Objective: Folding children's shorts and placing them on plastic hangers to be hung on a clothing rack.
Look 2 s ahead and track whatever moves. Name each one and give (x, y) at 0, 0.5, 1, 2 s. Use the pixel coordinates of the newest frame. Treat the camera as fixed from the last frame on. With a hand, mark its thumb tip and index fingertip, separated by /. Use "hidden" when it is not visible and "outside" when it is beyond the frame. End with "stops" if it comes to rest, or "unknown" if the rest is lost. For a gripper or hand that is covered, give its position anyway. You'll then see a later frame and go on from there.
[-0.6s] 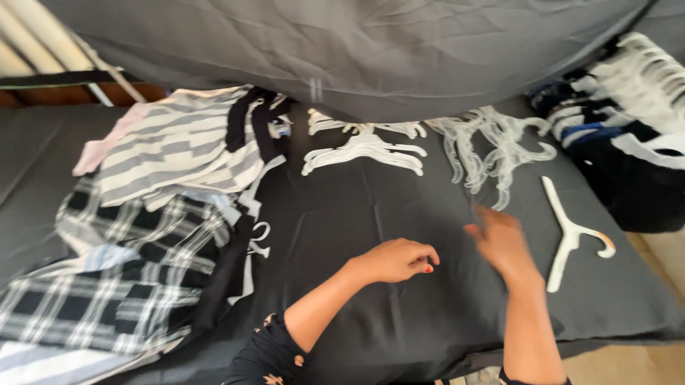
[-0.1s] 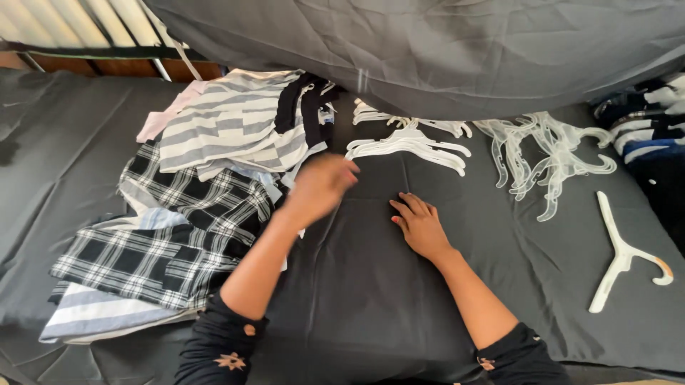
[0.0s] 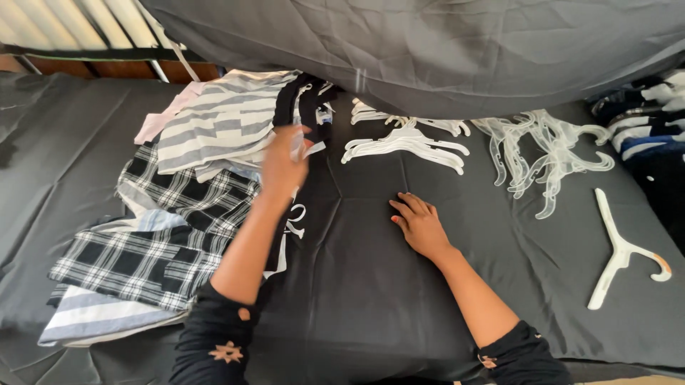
grey and white striped shorts with black waistband: (227, 123) (220, 120) (213, 119) (438, 270)
left hand: (303, 149)/(309, 131) (283, 129)/(277, 119) (258, 100)/(256, 91) (329, 240)/(349, 230)
right hand: (392, 218)/(391, 203) (390, 216)/(388, 202) (388, 215)/(387, 201) (529, 241)/(529, 242)

